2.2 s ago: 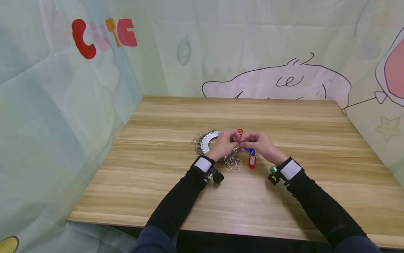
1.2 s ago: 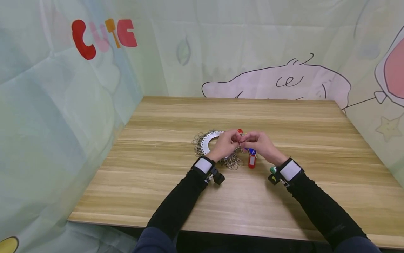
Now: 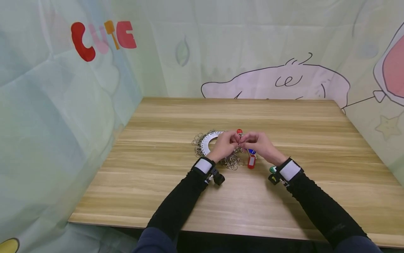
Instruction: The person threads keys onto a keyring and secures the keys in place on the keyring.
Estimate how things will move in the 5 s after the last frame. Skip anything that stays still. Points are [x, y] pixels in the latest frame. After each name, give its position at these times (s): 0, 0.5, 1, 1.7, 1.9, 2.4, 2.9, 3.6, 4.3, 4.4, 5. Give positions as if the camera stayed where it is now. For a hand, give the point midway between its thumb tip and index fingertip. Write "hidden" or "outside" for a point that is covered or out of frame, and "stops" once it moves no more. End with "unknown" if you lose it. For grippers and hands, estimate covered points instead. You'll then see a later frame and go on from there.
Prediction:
right hand: [233, 143] [233, 142] [233, 143] [232, 144] [232, 145] [232, 144] [232, 144] [233, 143] [235, 145] [236, 144] [240, 137]

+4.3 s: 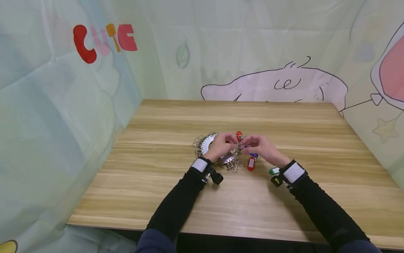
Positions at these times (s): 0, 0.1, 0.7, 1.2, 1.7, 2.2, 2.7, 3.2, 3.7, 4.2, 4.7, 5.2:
key with blue tag: [252, 153] [253, 152] [250, 148] [250, 146] [246, 140] [242, 136] stops
key with red tag: [251, 164] [251, 164] [251, 164] [251, 164] [251, 164] [251, 164] [248, 156] [257, 149] [255, 157] [252, 158] [248, 157] [248, 157]
left hand: [229, 145] [229, 145] [230, 144] [230, 143] [233, 154] [235, 162] [233, 161] [235, 154] [235, 150] [232, 148] stops
right hand: [235, 147] [236, 145] [240, 139] [240, 137] [238, 135] [247, 153] [247, 152] [241, 141] [237, 150] stops

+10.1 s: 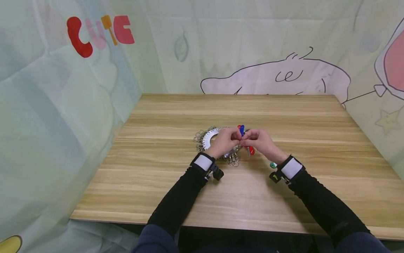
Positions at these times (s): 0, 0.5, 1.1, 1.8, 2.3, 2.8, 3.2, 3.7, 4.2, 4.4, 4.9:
key with red tag: [251, 150] [250, 150] [250, 151] [251, 153] [250, 154] [247, 146] [246, 147] [246, 145] [250, 143] [251, 142] [251, 137]
right hand: [234, 141] [232, 142] [232, 143] [233, 146] [233, 149] [233, 150] [233, 151] [232, 148] [240, 136] [240, 135] [240, 130]

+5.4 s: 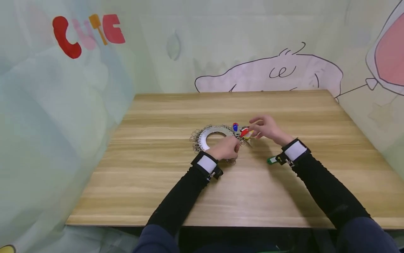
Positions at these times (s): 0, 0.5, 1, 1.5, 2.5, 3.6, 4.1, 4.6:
key with green tag: [273, 160] [273, 160] [270, 150] [254, 142] [249, 148] stops
left hand: [228, 154] [227, 152] [232, 142] [230, 138] [230, 141] [228, 140] stops
right hand: [242, 125] [268, 148] [256, 145] [236, 137] [231, 143] stops

